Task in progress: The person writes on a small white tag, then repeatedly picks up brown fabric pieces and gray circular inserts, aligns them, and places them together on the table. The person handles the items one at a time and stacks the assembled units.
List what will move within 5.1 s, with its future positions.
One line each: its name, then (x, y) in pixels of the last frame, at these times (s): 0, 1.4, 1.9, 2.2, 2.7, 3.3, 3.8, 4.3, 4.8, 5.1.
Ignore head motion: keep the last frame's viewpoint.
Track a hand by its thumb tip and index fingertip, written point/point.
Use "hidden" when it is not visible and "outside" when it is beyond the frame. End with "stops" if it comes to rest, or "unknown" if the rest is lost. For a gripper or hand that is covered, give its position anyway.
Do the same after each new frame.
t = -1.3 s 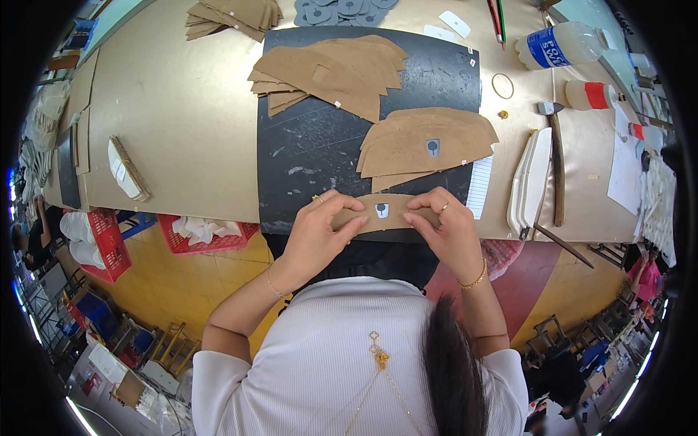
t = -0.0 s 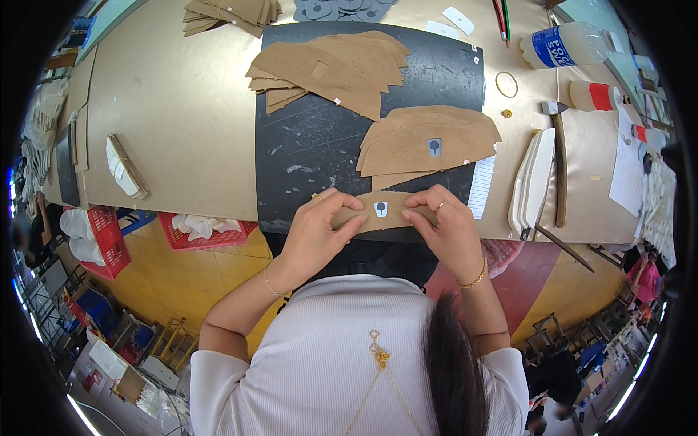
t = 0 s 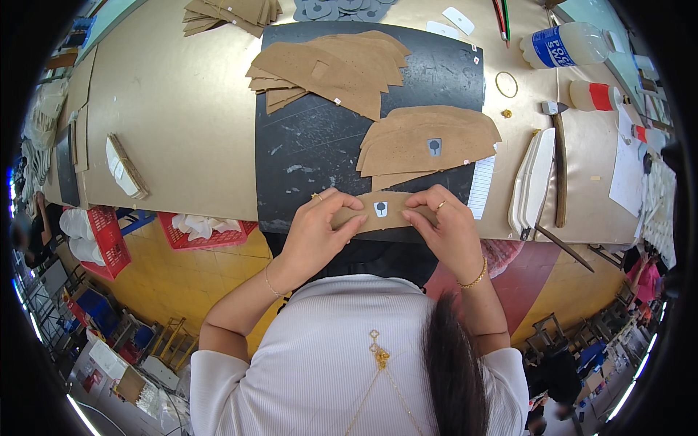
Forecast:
brown fabric piece with cutout: (381, 211) (384, 203) (395, 200) (441, 132) stops
gray round insert: (381, 208) (381, 201) (396, 200) (445, 132) stops
brown fabric piece with cutout: (321, 72) (321, 72) (321, 72) (321, 67) (314, 66) (385, 235) (340, 279) (363, 276) (389, 210) (386, 202)
gray round insert: hidden hidden hidden hidden outside (381, 9) (384, 198) stops
left hand: (363, 217)/(355, 205) (354, 217)/(375, 208) (299, 53)/(297, 37) (299, 55)/(292, 42) (312, 73)/(308, 71) (390, 219)/(369, 206) (341, 266)/(316, 256) (353, 271)/(331, 260) (371, 212)/(363, 199) (367, 204)/(359, 193)
right hand: (407, 212)/(412, 203) (404, 205)/(406, 180) (427, 193)/(431, 181) (461, 72)/(462, 62) (357, 9)/outside (376, 19)/(376, 6) (385, 207)/(380, 179) (387, 285)/(375, 248) (409, 212)/(416, 196) (406, 208)/(412, 199)

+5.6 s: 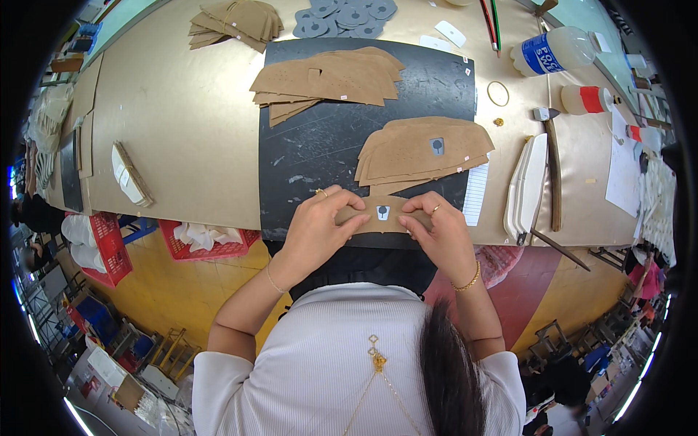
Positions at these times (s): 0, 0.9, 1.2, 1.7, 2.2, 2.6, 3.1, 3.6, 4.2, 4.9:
brown fabric piece with cutout: (383, 214) (383, 213) (384, 213) (384, 214) (388, 212) (383, 210) (372, 213) (424, 156) stops
gray round insert: (383, 213) (383, 213) (383, 213) (383, 213) (383, 214) (383, 210) (374, 212) (424, 158) stops
brown fabric piece with cutout: (316, 77) (316, 77) (316, 77) (316, 77) (316, 77) (316, 77) (316, 77) (299, 68) (301, 68) (350, 226)
gray round insert: hidden hidden hidden hidden hidden hidden hidden hidden (382, 12) (397, 75)
left hand: (366, 219)/(357, 207) (366, 218)/(356, 206) (367, 217)/(357, 205) (365, 219)/(360, 207) (372, 231)/(378, 224) (316, 121)/(324, 102) (306, 77)/(287, 73) (271, 69)/(264, 66) (310, 84)/(308, 78) (363, 219)/(348, 205)
right hand: (403, 218)/(409, 210) (403, 219)/(408, 209) (403, 217)/(407, 208) (400, 220)/(401, 210) (404, 223)/(387, 201) (409, 217)/(416, 196) (397, 214)/(402, 203) (439, 94)/(441, 77) (385, 20)/(385, 5) (412, 75)/(396, 64)

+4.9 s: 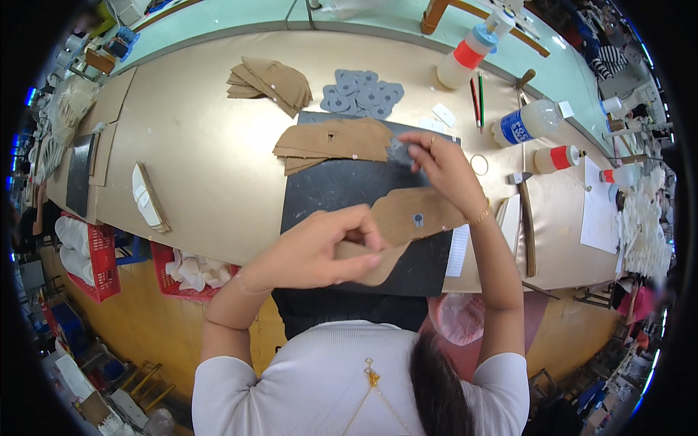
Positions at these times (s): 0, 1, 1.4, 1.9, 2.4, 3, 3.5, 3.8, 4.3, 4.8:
brown fabric piece with cutout: (371, 262) (379, 301) (381, 275) (381, 274) (381, 273) (380, 273) (380, 274) (380, 274) (381, 273) (374, 269)
gray round insert: (401, 152) (383, 271) (383, 271) (383, 271) (383, 271) (383, 271) (383, 271) (383, 271) (381, 272) (378, 267)
left hand: (375, 261)/(364, 250) (357, 298)/(351, 291) (365, 279)/(362, 270) (367, 278)/(361, 268) (367, 277)/(360, 268) (368, 276)/(360, 268) (369, 273)/(361, 269) (366, 275)/(361, 269) (364, 288)/(382, 281) (323, 238)/(341, 218)
right hand: (412, 152)/(401, 142) (394, 304)/(393, 293) (400, 280)/(406, 269) (398, 279)/(404, 268) (397, 278)/(403, 267) (397, 278)/(403, 267) (398, 277)/(401, 269) (399, 276)/(394, 267) (402, 280)/(387, 264) (396, 268)/(382, 249)

